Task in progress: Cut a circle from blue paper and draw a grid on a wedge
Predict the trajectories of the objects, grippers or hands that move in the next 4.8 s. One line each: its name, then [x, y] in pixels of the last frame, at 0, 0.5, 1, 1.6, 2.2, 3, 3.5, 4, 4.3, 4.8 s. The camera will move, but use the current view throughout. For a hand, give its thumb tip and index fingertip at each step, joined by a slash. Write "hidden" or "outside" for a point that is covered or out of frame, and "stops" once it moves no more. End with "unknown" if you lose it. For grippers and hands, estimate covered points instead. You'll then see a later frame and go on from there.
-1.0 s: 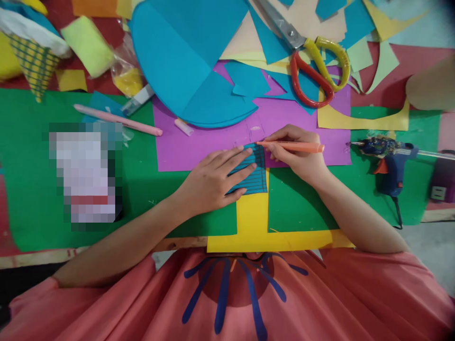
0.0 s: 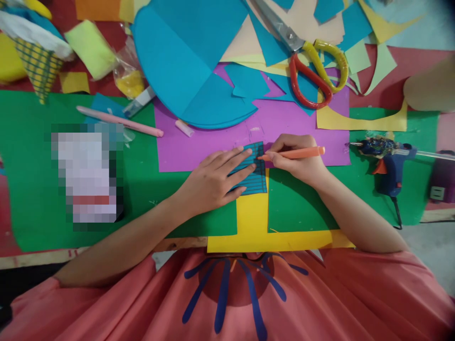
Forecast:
orange marker pen: [292, 153] [291, 147] [288, 150] [295, 152] [291, 150] [290, 155] [293, 160] [291, 157] [291, 160] [290, 163]
blue paper wedge with grid lines: [250, 170] [247, 159] [248, 159] [248, 159] [245, 152] stops
left hand: [244, 186]/[255, 167] [240, 172]/[252, 152] [240, 171]/[252, 152] [239, 172]/[252, 153] [238, 171]/[252, 149] stops
right hand: [264, 155]/[271, 160] [264, 145]/[264, 147] [261, 150]/[264, 152] [264, 152]/[269, 158] [263, 148]/[267, 153] [263, 155]/[267, 160] [266, 155]/[268, 160] [264, 155]/[267, 160] [263, 158]/[269, 166] [263, 164]/[275, 174]

